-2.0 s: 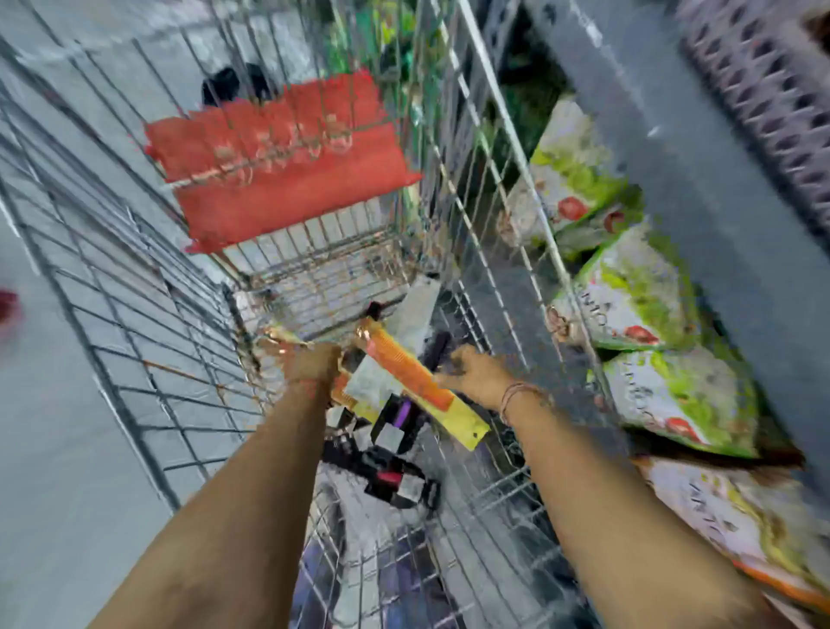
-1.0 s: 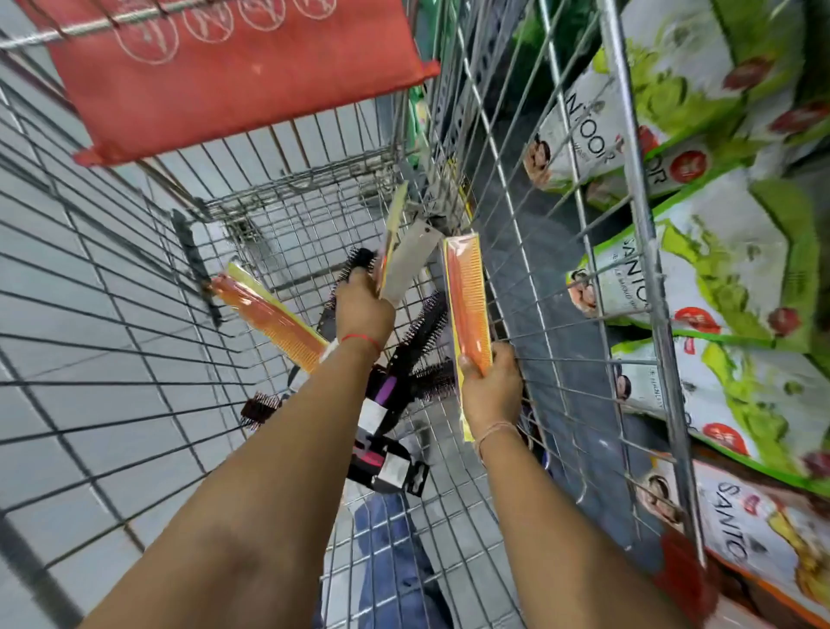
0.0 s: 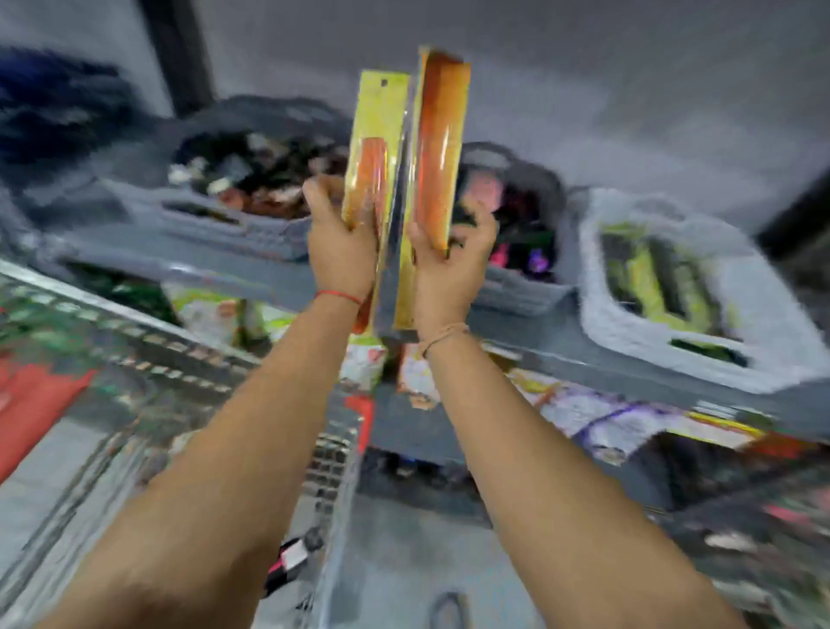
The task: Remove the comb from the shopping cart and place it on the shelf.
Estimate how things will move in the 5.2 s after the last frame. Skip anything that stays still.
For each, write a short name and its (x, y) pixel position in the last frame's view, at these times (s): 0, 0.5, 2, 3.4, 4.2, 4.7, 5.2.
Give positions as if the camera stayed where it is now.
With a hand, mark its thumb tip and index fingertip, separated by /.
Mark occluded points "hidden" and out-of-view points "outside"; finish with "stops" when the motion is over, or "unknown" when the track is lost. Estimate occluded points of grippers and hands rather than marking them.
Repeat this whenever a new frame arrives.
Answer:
orange comb on yellow card: (433, 184) (785, 249) hidden hidden hidden (770, 290) hidden
orange comb on yellow card: (372, 188) (680, 237) hidden hidden hidden (684, 290) hidden
orange comb on yellow card: hidden hidden (138, 571) (118, 555) (119, 408) (586, 209) (666, 276)
orange comb on yellow card: (169, 457) (169, 457) (169, 457) (164, 503) (213, 348) (663, 209) (754, 280)
left hand: (363, 200)/(349, 190) (651, 235)/(681, 221) (135, 547)/(140, 555) (109, 545)/(127, 534) (93, 421)/(113, 432) (545, 162)/(561, 157) (652, 273)/(633, 254)
right hand: (410, 225)/(454, 203) (758, 264)/(763, 256) (200, 481)/(212, 470) (161, 513)/(182, 489) (222, 370)/(234, 362) (646, 198)/(646, 208) (732, 283)/(732, 264)

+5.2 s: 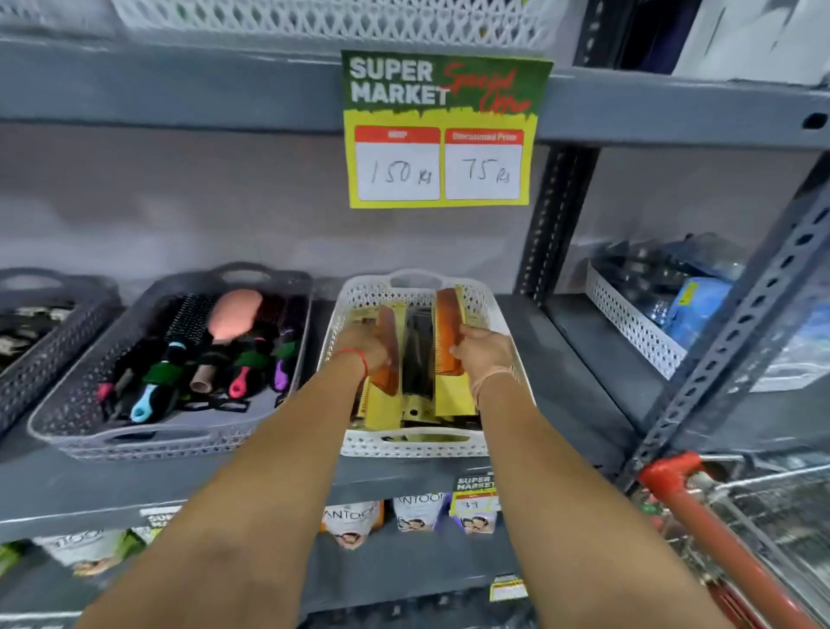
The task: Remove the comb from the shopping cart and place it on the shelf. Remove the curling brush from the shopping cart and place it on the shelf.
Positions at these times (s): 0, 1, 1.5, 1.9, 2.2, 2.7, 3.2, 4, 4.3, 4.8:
orange comb on yellow card: (451, 348) hidden hidden hidden hidden hidden hidden (418, 358) stops
black and purple curling brush: outside outside outside outside outside outside outside outside (159, 329) (126, 370)
black and purple curling brush: outside outside outside outside outside outside outside (133, 293) (252, 321) (194, 343)
left hand: (389, 357)/(378, 339) outside outside outside outside outside outside (5, 368)/outside (156, 334)/(151, 338) (61, 340)/(58, 341)
right hand: (454, 347)/(456, 327) outside outside outside outside outside outside (140, 337)/(181, 304) (253, 343)/(262, 329) (168, 355)/(212, 323)

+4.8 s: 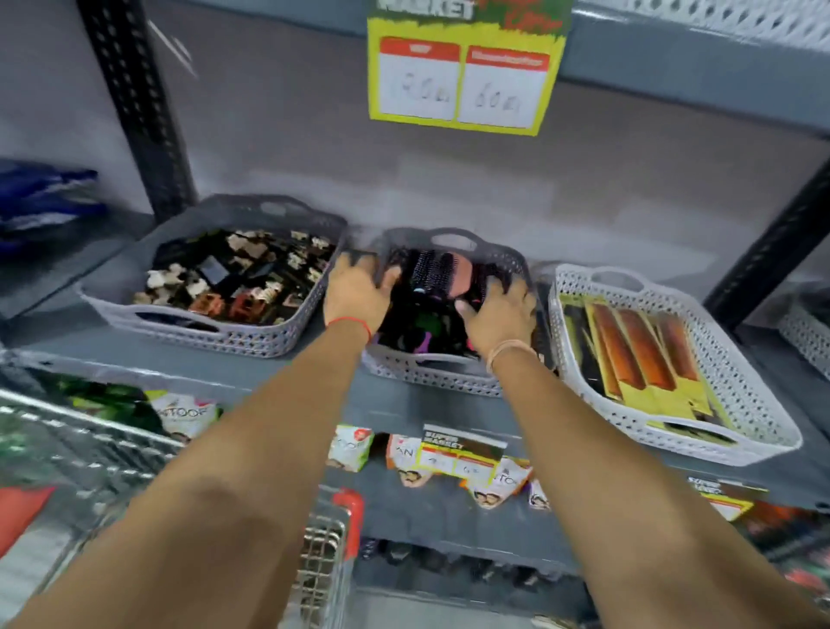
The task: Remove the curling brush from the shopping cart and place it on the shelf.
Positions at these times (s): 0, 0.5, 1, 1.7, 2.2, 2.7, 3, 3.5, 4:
black and purple curling brush: outside outside outside outside (116, 610) (53, 496) (277, 292) (463, 242) (456, 292)
black and pink curling brush: outside outside outside outside outside (208, 556) (332, 417) (528, 261) (490, 303)
left hand: (392, 269)/(371, 268) (35, 469)/(48, 495) outside outside (113, 627)/outside (30, 555)/(121, 519) (276, 334)/(269, 338) (465, 250)/(450, 251) (460, 303)/(443, 306)
right hand: (461, 301)/(490, 281) (71, 455)/(115, 427) outside outside outside (225, 594)/(218, 551) (361, 393)/(334, 407) (501, 276)/(511, 263) (491, 324)/(493, 316)

